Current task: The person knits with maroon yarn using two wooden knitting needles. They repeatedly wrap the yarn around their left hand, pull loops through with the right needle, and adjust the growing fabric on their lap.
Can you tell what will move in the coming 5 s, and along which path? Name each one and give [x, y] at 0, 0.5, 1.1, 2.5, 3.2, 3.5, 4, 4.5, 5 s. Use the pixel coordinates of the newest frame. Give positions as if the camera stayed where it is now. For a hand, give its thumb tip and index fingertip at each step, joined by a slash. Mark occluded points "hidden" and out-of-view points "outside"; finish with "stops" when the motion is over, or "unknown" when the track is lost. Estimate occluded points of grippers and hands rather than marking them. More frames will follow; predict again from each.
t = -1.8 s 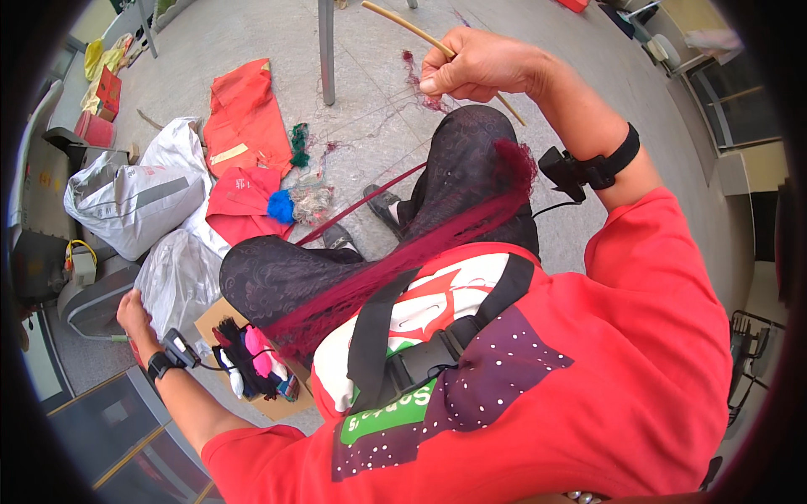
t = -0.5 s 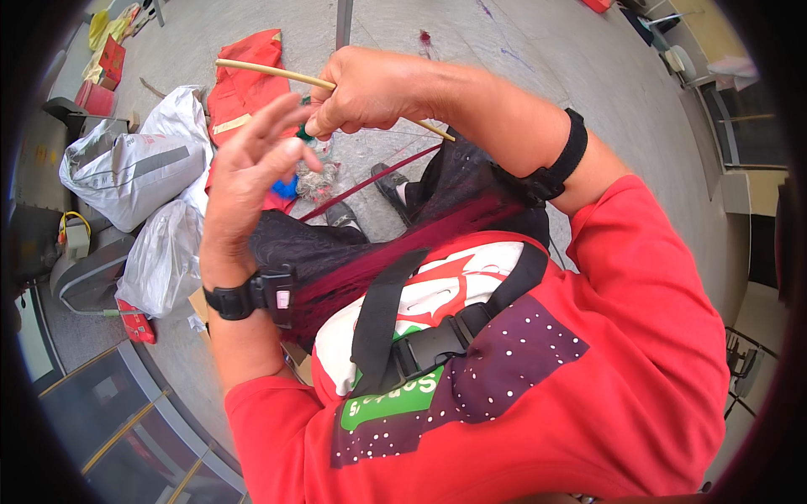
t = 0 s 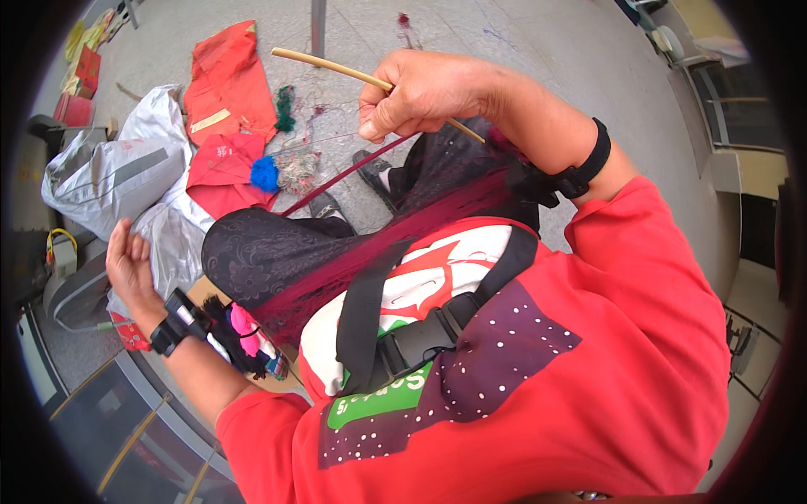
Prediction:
thin wooden needle stick: [385, 86] [385, 82] [272, 193] [393, 63] [338, 126] [324, 146] [340, 161] [361, 158] [470, 98]
thin maroon yarn strand: [246, 170] [253, 201] [236, 212] [271, 172] [310, 141] [296, 153] [280, 176] [269, 183] [206, 141]
left hand: [117, 225]/[126, 219] [132, 275]/[139, 273] [248, 235]/[243, 213] [215, 297]/[212, 286] [297, 134]/[313, 134] [284, 148]/[289, 141] [213, 175]/[218, 169] [188, 193]/[190, 187] [189, 154]/[200, 141]
right hand: [369, 139]/[383, 139] [365, 121]/[372, 120] [229, 214]/[263, 234] [347, 53]/[352, 75] [314, 148]/[324, 147] [303, 164]/[309, 162] [322, 178]/[338, 174] [345, 178]/[357, 176] [395, 237]/[272, 214]

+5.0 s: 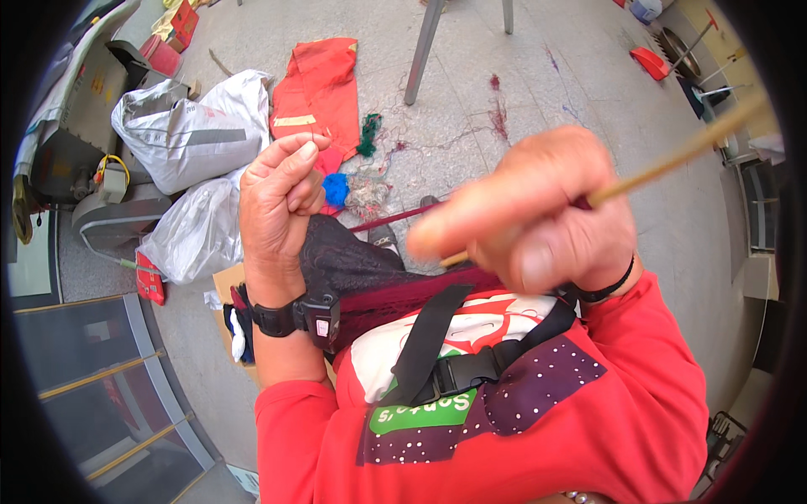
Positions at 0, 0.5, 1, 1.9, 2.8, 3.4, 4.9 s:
thin wooden needle stick: [586, 202] [636, 364] [482, 126] [455, 130] [426, 152] [436, 165] [438, 159]
thin maroon yarn strand: [325, 144] [366, 127] [396, 137] [393, 154] [406, 179] [391, 176] [386, 177]
left hand: [307, 148]/[319, 141] [349, 121]/[362, 120] [374, 133]/[388, 131] [385, 158]/[391, 151] [403, 179]/[406, 148] [384, 169]/[386, 172] [376, 176]/[378, 176]
right hand: [525, 268]/[440, 230] [649, 459]/[603, 494] [412, 141]/[390, 105] [393, 145]/[393, 129] [396, 183]/[392, 117] [391, 199]/[382, 143] [399, 181]/[398, 176]

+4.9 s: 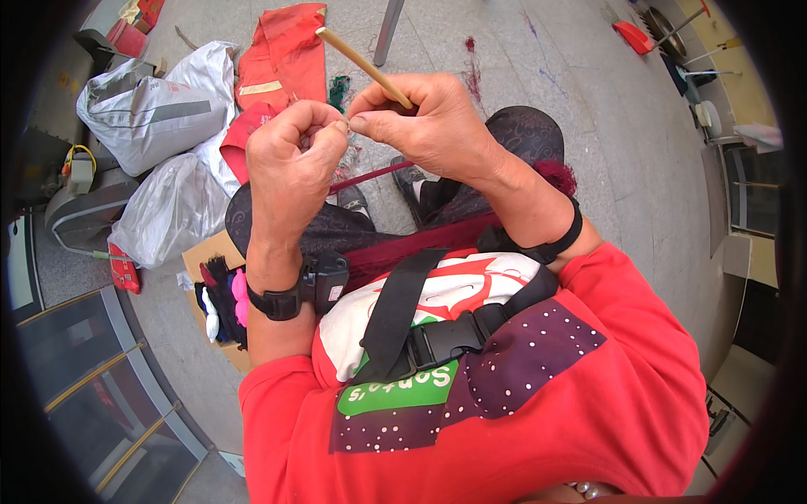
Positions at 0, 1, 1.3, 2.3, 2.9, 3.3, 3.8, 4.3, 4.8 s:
thin wooden needle stick: [406, 105] [441, 88] [452, 79] [396, 95] [420, 85] [414, 100] [412, 105] [409, 112] [435, 80]
thin maroon yarn strand: [348, 126] [347, 115] [347, 96] [332, 109] [334, 109] [328, 114] [330, 121] [338, 122] [356, 99]
left hand: [338, 125]/[340, 126] [317, 118]/[319, 117] [265, 100]/[318, 91] [266, 86]/[341, 90] [320, 123]/[323, 122] [307, 123]/[311, 121] [310, 121]/[314, 119] [316, 120]/[321, 118] [324, 126]/[328, 115]
right hand: [362, 129]/[362, 124] [373, 115]/[373, 114] [380, 94]/[374, 97] [339, 109]/[335, 113] [367, 81]/[346, 84] [358, 103]/[341, 95] [349, 123]/[342, 122] [358, 126]/[362, 135] [385, 77]/[378, 79]

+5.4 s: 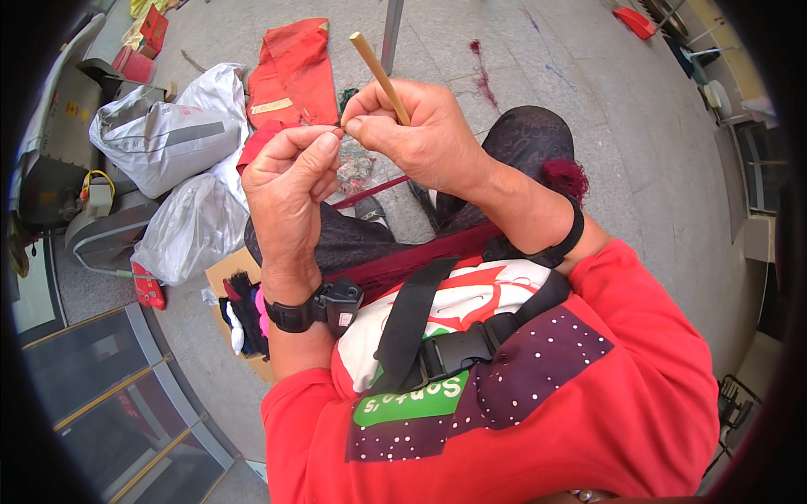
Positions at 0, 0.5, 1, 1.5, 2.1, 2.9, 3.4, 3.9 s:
thin wooden needle stick: [405, 121] [402, 130] [399, 138] [402, 143] [403, 127] [403, 136] [406, 127] [407, 123]
thin maroon yarn strand: [343, 130] [338, 132] [341, 139] [335, 141] [342, 140] [343, 143] [351, 145] [350, 143]
left hand: [326, 140]/[333, 131] [319, 138]/[326, 132] [326, 143]/[330, 137] [318, 142]/[319, 136] [332, 146]/[333, 137] [331, 144]/[333, 139] [342, 150]/[347, 140] [343, 149]/[346, 141]
right hand: [357, 123]/[352, 129] [354, 134]/[348, 133] [355, 145]/[356, 138] [349, 151]/[343, 135] [355, 138]/[352, 137] [357, 147]/[358, 139] [360, 138]/[362, 137] [358, 139]/[359, 133]

